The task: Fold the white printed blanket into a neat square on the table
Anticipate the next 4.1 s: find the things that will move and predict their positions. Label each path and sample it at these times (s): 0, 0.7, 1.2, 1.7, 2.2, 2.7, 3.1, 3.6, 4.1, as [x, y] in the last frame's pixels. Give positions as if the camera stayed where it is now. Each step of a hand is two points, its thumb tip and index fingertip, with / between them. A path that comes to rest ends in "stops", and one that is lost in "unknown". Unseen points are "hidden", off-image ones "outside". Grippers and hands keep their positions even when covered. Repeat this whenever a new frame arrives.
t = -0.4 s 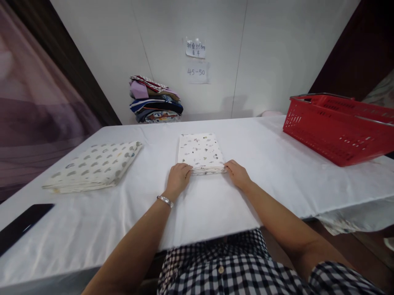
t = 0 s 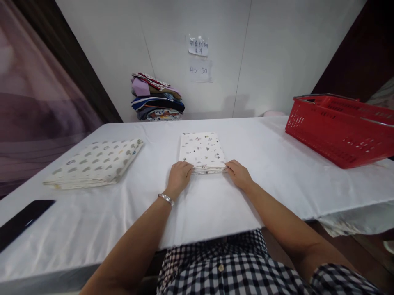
left hand: [192, 168]/[194, 168] [193, 169]/[194, 168] [194, 170]/[194, 169] [192, 169]/[193, 168] [188, 171]/[190, 168] [178, 176]/[177, 168] [177, 176]/[178, 177] [179, 171]/[180, 175] [177, 170]/[176, 178]
right hand: [228, 168]/[224, 166] [225, 168]/[220, 164] [225, 167]/[221, 166] [224, 169]/[220, 164] [227, 168]/[223, 166] [217, 171]/[213, 165] [186, 173]/[185, 171] [184, 167]/[184, 170] [181, 174]/[182, 172]

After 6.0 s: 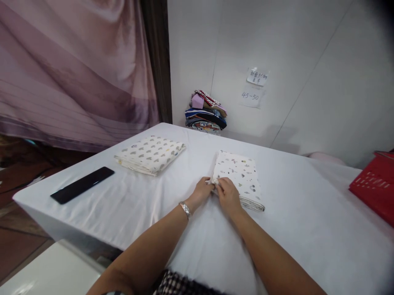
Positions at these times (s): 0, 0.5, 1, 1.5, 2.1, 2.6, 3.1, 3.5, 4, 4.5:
left hand: [214, 186]/[213, 180] [214, 188]/[212, 180] [216, 183]/[210, 178] [212, 188]/[209, 179] [209, 188]/[211, 175] [226, 199]/[226, 183] [224, 199]/[226, 184] [223, 200]/[226, 185] [223, 200]/[224, 184] [217, 190]/[222, 182]
right hand: [219, 185]/[214, 182] [218, 186]/[214, 182] [215, 189]/[212, 185] [227, 187]/[229, 194] [241, 188]/[237, 184] [240, 190]/[237, 185] [220, 163]/[222, 156] [215, 157]/[219, 152] [234, 159]/[236, 156] [253, 171]/[263, 166]

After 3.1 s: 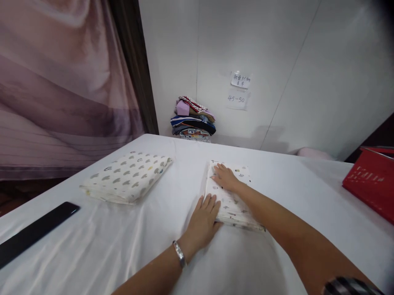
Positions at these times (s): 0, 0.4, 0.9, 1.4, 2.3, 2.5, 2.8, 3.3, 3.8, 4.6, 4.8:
white folded blanket with small prints: [233, 195] [233, 195] [233, 195] [234, 196] [239, 208] [239, 211] [244, 216] [239, 215] [243, 223] [247, 220] [248, 219]
left hand: [221, 222]/[222, 203] [221, 223]/[222, 203] [220, 222]/[220, 203] [212, 211]/[217, 200] [202, 216]/[217, 215] [198, 203]/[206, 199] [209, 209]/[204, 212] [205, 208]/[203, 215] [205, 217]/[198, 225] [208, 238]/[201, 241] [209, 238]/[203, 240]
right hand: [213, 177]/[214, 168] [207, 169]/[210, 162] [228, 169]/[230, 165] [249, 181]/[259, 173] [278, 220]/[277, 213] [280, 226]/[282, 210] [226, 214]/[221, 197] [207, 198]/[206, 187] [247, 233]/[239, 224] [286, 232]/[286, 218] [287, 232]/[285, 219]

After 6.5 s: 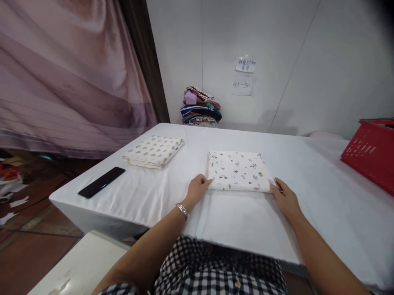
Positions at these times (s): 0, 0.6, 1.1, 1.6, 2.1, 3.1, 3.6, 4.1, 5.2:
white folded blanket with small prints: [238, 171] [238, 171] [238, 171] [236, 170] [233, 171] [234, 174] [236, 174] [238, 160] [239, 168]
left hand: [211, 179]/[206, 184] [215, 169]/[209, 174] [215, 161]/[210, 168] [224, 163]/[222, 156] [223, 163]/[218, 156] [223, 155]/[222, 150] [221, 155]/[225, 151] [219, 142]/[220, 141] [229, 180]/[229, 181]
right hand: [272, 185]/[275, 179] [271, 185]/[273, 179] [271, 184]/[272, 179] [267, 184]/[267, 175] [233, 162]/[235, 154] [243, 159]/[243, 154] [248, 158]/[244, 152] [262, 142]/[254, 136] [262, 183]/[257, 182]

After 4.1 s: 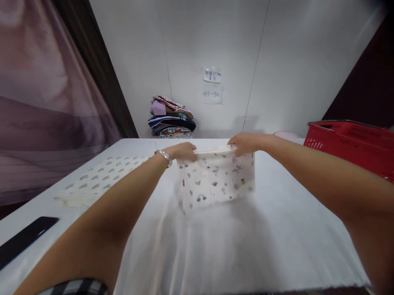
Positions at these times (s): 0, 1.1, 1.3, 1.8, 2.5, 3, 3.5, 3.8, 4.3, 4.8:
white folded blanket with small prints: [216, 178] [219, 185] stops
left hand: [193, 160]/[195, 158] [209, 204]/[210, 204] [210, 206]/[210, 203] [210, 202]/[211, 204] [211, 202]/[210, 203] [211, 204]/[210, 203] [211, 204]/[211, 202] [216, 202]/[214, 203] [221, 200]/[220, 204] [216, 202]/[217, 206]
right hand: [237, 155]/[229, 149] [244, 199]/[239, 198] [246, 202]/[240, 196] [246, 197]/[241, 196] [245, 196]/[240, 198] [248, 199]/[243, 200] [245, 200]/[240, 199] stops

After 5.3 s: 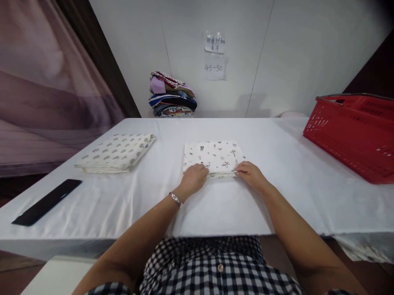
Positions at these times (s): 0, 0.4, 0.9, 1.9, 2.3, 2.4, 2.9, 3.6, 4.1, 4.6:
left hand: [205, 174]/[207, 175] [196, 176]/[195, 176] [195, 175]/[193, 179] [186, 168]/[189, 170] [190, 154]/[186, 156] [190, 154]/[186, 156] [188, 156]/[186, 160] [184, 145]/[185, 149] [184, 141]/[185, 145] unknown
right hand: [237, 172]/[233, 173] [237, 172]/[234, 173] [236, 172]/[236, 174] [195, 183]/[194, 169] [197, 183]/[193, 171] [197, 183]/[192, 172] stops

